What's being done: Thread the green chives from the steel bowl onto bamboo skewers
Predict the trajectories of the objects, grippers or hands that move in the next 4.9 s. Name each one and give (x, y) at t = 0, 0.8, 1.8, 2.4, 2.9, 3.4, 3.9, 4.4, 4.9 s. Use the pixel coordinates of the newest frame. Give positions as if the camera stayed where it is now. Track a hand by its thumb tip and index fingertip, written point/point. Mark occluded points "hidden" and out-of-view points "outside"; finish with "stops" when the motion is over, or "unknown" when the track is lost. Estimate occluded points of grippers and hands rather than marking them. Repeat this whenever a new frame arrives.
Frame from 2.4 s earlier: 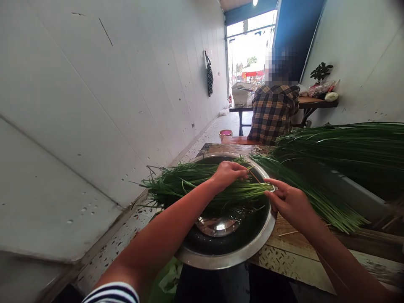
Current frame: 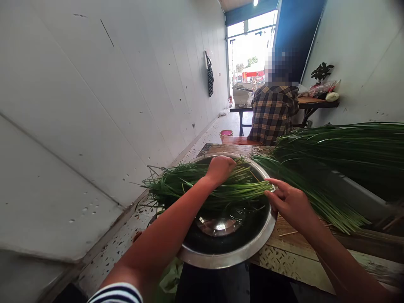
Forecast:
green chive stalk: (235, 167) (246, 170) (247, 171) (248, 170) (251, 172) (259, 180) hidden hidden hidden
green chive stalk: hidden hidden hidden hidden hidden hidden (236, 168) (248, 168) (248, 168)
left hand: (237, 167)/(239, 168) (248, 173)/(248, 172) (248, 173)/(248, 172) (247, 173)/(248, 173) (252, 176)/(254, 176) (256, 180)/(261, 182) (236, 172)/(236, 171) (249, 171)/(250, 169) (249, 171)/(250, 169)

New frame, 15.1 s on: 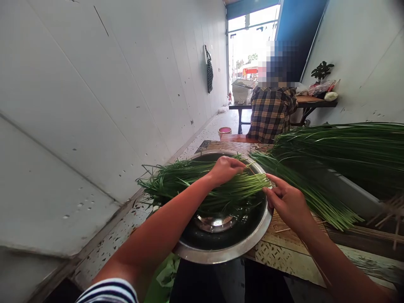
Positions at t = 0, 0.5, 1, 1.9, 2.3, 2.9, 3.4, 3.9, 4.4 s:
green chive stalk: hidden hidden hidden (236, 168) (239, 169) (246, 168) (246, 168) (246, 167) (248, 170)
left hand: (244, 170)/(246, 168) (243, 171)/(247, 168) (244, 171)/(248, 168) (236, 172)/(237, 170) (237, 173)/(238, 173) (246, 169)/(248, 169) (245, 171)/(246, 169) (244, 171)/(246, 168) (247, 174)/(251, 173)

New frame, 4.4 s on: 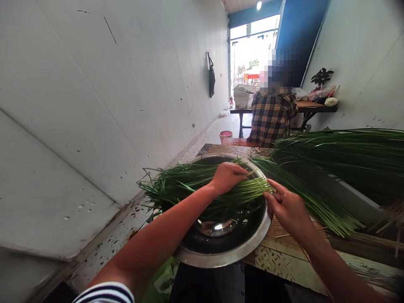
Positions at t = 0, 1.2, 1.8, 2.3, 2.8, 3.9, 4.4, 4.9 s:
green chive stalk: hidden (235, 172) (245, 172) (246, 173) (247, 173) (247, 172) (253, 177) hidden
left hand: (247, 178)/(252, 177) (233, 176)/(234, 177) (243, 175)/(244, 174) (245, 176)/(246, 173) (244, 174)/(248, 173) (244, 174)/(248, 172) (248, 178)/(254, 178) (233, 176)/(234, 176)

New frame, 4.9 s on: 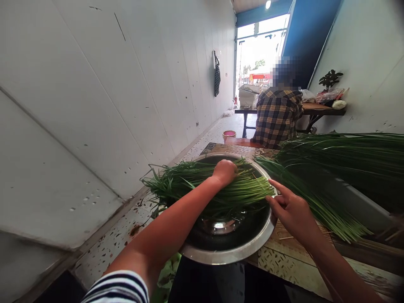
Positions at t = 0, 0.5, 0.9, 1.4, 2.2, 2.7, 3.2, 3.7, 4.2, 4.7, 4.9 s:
green chive stalk: (237, 169) (242, 171) (247, 170) (251, 172) (253, 173) (253, 172) (254, 173) (254, 178) hidden hidden hidden
green chive stalk: hidden hidden hidden hidden hidden hidden hidden hidden (239, 170) (250, 172) (252, 173)
left hand: (237, 176)/(238, 176) (241, 172)/(242, 172) (244, 171)/(247, 172) (251, 172)/(252, 174) (252, 172)/(254, 176) (251, 172)/(253, 175) (252, 173)/(255, 175) (249, 176)/(253, 178) (236, 176)/(238, 175) (249, 176)/(252, 174) (250, 176)/(254, 175)

